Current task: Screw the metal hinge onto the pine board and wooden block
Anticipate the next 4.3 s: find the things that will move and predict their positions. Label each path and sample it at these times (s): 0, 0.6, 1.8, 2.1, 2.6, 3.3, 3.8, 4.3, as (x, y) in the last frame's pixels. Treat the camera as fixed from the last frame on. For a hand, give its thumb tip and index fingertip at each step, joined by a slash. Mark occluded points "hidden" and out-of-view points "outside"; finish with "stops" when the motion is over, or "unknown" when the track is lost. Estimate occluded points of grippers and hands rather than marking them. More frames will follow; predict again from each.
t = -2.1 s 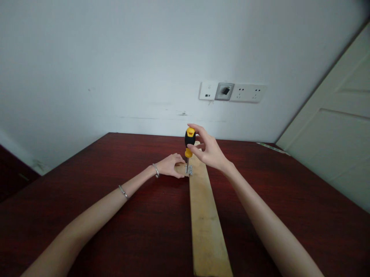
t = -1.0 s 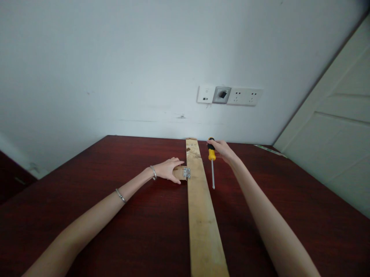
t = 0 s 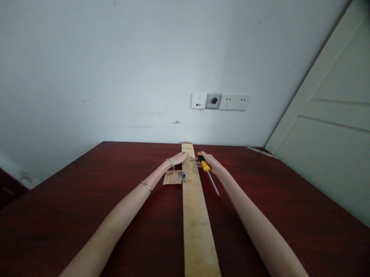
yellow and black screwdriver: (206, 167) (212, 162) (216, 154) (224, 149) (220, 130) (209, 127) (203, 130) (196, 136)
pine board with hinged wooden block: (195, 206) (195, 196) (194, 184) (194, 188) stops
left hand: (189, 153)/(189, 157) (184, 145)/(187, 149) (187, 146)/(189, 139) (187, 147)/(189, 139) (188, 146)/(191, 140) (188, 148)/(190, 142) (188, 149)/(190, 143) (187, 151)/(189, 145)
right hand: (198, 155)/(197, 157) (203, 147)/(199, 151) (208, 138)/(203, 140) (219, 130)/(216, 130) (230, 111)/(225, 110) (214, 121)/(217, 110) (206, 124)/(207, 111) (197, 131)/(198, 116)

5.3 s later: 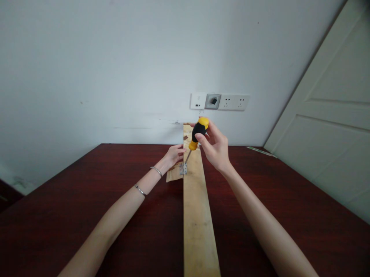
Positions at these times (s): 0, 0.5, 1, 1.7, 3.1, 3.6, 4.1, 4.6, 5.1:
yellow and black screwdriver: (195, 139) (192, 141) (190, 141) (186, 143) (184, 146) stops
right hand: (197, 135)/(197, 119) (190, 138)/(192, 118) (193, 133)/(189, 118) (189, 134)/(184, 123) (187, 138)/(179, 126) (188, 136)/(178, 129) (188, 136)/(177, 130) (188, 138)/(179, 130) (183, 142)/(180, 130)

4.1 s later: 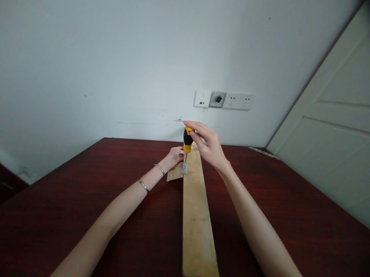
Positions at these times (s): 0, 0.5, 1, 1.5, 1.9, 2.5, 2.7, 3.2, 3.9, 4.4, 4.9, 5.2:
yellow and black screwdriver: (187, 144) (188, 145) (189, 144) (190, 144) (187, 144) (188, 144) (188, 144) (188, 144) (187, 143) (188, 142) (188, 142) (193, 135)
right hand: (192, 133)/(181, 127) (191, 135)/(183, 127) (186, 139)/(184, 127) (184, 139)/(186, 127) (187, 139)/(183, 123) (185, 142)/(184, 125) (189, 139)/(183, 123) (189, 139)/(183, 122) (186, 144)/(182, 122) (185, 146)/(182, 123) (188, 142)/(187, 120) (193, 136)/(196, 113)

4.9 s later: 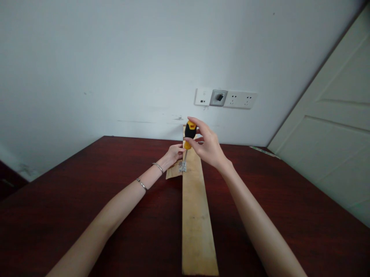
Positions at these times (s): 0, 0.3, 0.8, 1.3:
yellow and black screwdriver: (188, 140) (194, 133) (198, 141) (193, 144)
right hand: (189, 140)/(187, 118) (194, 134)/(197, 110) (199, 142)/(203, 117) (193, 145)/(194, 119)

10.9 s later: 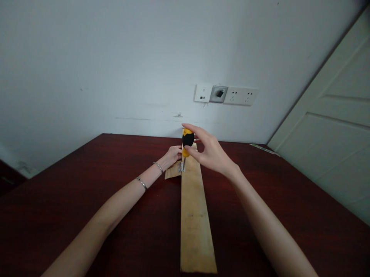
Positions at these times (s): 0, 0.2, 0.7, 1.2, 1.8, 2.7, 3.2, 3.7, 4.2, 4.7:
yellow and black screwdriver: (187, 147) (187, 148) (186, 147) (190, 142) (230, 145) (217, 166) (217, 167) (222, 178) stops
right hand: (188, 147)/(181, 126) (191, 148)/(182, 127) (188, 147)/(184, 126) (191, 141)/(195, 117) (224, 131)/(228, 126) (211, 156)/(213, 152) (210, 156)/(213, 153) (196, 170)/(203, 162) (177, 195)/(196, 180) (180, 193)/(199, 185)

